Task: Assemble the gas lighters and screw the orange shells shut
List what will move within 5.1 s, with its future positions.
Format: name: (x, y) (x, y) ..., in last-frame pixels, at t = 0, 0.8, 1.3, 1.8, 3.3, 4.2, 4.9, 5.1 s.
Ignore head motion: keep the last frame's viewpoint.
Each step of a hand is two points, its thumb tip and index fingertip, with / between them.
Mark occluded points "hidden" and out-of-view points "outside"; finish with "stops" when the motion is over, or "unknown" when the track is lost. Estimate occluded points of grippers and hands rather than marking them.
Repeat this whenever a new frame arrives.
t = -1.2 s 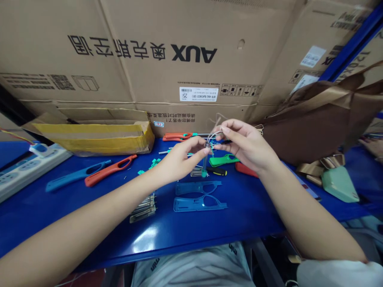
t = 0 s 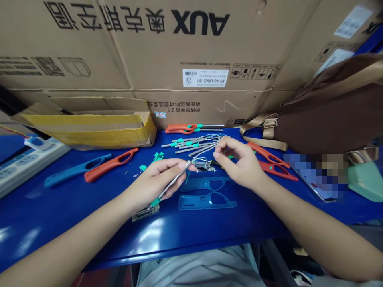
metal lighter nozzle tube with green collar and igniter wires: (178, 176) (180, 182) (187, 188) (191, 189) (197, 191) (193, 177) (195, 180) (184, 187)
left hand: (190, 163)/(197, 171) (191, 167)/(196, 171) (206, 188)/(202, 202) (208, 194)/(204, 208) (207, 194)/(201, 209) (197, 172)/(194, 186) (203, 176)/(197, 189) (193, 165)/(192, 176)
right hand: (217, 154)/(220, 157) (206, 167)/(204, 167) (209, 179)/(211, 179) (211, 186)/(212, 191) (212, 189)/(203, 185) (209, 178)/(207, 171) (213, 164)/(202, 150) (202, 175)/(194, 163)

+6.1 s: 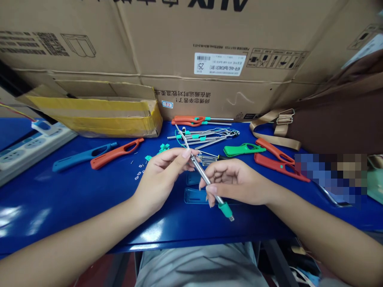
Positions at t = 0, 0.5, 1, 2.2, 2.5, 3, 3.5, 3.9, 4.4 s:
metal lighter nozzle tube with green collar and igniter wires: (203, 175) (206, 176) (205, 181) (221, 170) (222, 170) (232, 171) (244, 193) (245, 200) (244, 201)
blue lighter shell half: (196, 196) (196, 196) (196, 196) (196, 196) (196, 196) (196, 196) (219, 195) (218, 195) (216, 195)
left hand: (191, 151)/(197, 154) (192, 159)/(198, 162) (194, 166)/(198, 167) (192, 146)/(199, 154) (198, 152)/(195, 154) (207, 161)/(202, 161) (206, 200)/(212, 192) (208, 202)/(212, 190) (208, 202)/(209, 191)
right hand: (205, 193)/(203, 189) (209, 193)/(206, 194) (209, 200)/(207, 197) (215, 175)/(219, 177) (217, 174)/(220, 176) (229, 177)/(228, 174) (244, 195)/(238, 197) (253, 204)/(241, 200) (252, 203)/(242, 204)

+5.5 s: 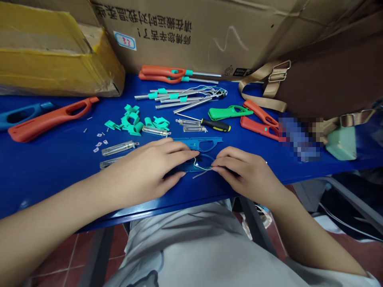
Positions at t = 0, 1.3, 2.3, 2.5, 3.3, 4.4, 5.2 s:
metal lighter nozzle tube with green collar and igniter wires: (218, 168) (223, 168) (219, 162) (218, 160) (217, 159) (227, 164) (226, 165)
left hand: (185, 170)/(200, 156) (182, 169)/(197, 158) (185, 169)/(198, 152) (185, 169)/(197, 149) (188, 171)/(193, 158) (187, 176)/(192, 160) (187, 172)/(193, 162)
right hand: (216, 168)/(213, 169) (227, 182)/(224, 184) (201, 159)/(193, 160) (205, 158)/(194, 159) (204, 160)/(196, 157) (230, 168)/(229, 166) (229, 167)/(226, 165)

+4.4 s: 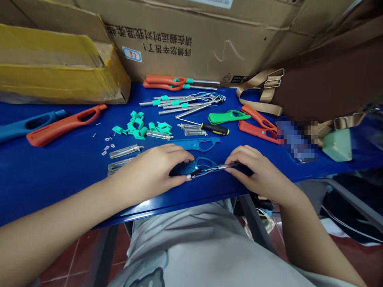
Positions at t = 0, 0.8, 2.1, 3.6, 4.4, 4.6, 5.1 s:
metal lighter nozzle tube with green collar and igniter wires: (226, 166) (225, 167) (219, 151) (212, 155) (212, 154) (211, 153) (200, 159)
blue lighter shell half: (193, 167) (192, 165) (185, 170) stops
left hand: (189, 177)/(193, 162) (189, 173)/(194, 163) (192, 152)/(193, 140) (192, 148)/(193, 151) (195, 156)/(195, 157) (198, 146)/(190, 162) (193, 155)/(187, 166)
right hand: (230, 169)/(228, 167) (229, 169)/(226, 166) (220, 153)/(216, 147) (196, 159)/(198, 159) (199, 153)/(195, 153) (201, 155)/(195, 154) (198, 159)/(194, 163)

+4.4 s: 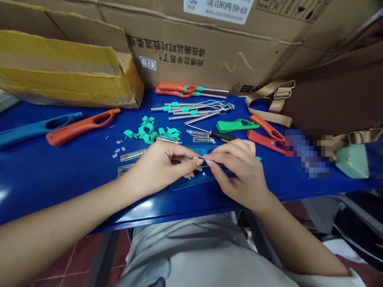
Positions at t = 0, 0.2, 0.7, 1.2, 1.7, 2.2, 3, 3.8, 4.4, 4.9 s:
metal lighter nozzle tube with green collar and igniter wires: (223, 163) (221, 163) (210, 168) (209, 168) (211, 167) (211, 166) (220, 163) stops
left hand: (205, 164)/(205, 165) (208, 155)/(200, 171) (203, 163)/(197, 174) (203, 168)/(200, 172) (204, 160)/(198, 173) (201, 160)/(200, 169) (203, 165)/(207, 163) (204, 164)/(206, 168) (199, 167)/(206, 164) (200, 167)/(204, 165)
right hand: (209, 162)/(205, 161) (211, 163)/(204, 162) (207, 167)/(204, 171) (208, 169)/(205, 170) (208, 171)/(209, 171) (207, 170)/(208, 169) (206, 169)/(206, 172) (205, 168)/(207, 169) (205, 170)/(205, 171) (205, 168)/(204, 171)

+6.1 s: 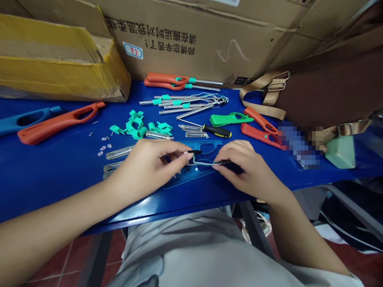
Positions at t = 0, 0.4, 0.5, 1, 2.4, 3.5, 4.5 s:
left hand: (193, 158)/(194, 158) (194, 158)/(194, 161) (195, 159)/(195, 162) (192, 165)/(195, 162) (188, 176)/(193, 163) stops
right hand: (216, 166)/(216, 165) (218, 170)/(216, 166) (220, 169)/(216, 165) (219, 170)/(213, 169) (199, 165)/(197, 168) (198, 167)/(196, 171) (204, 178)/(193, 171)

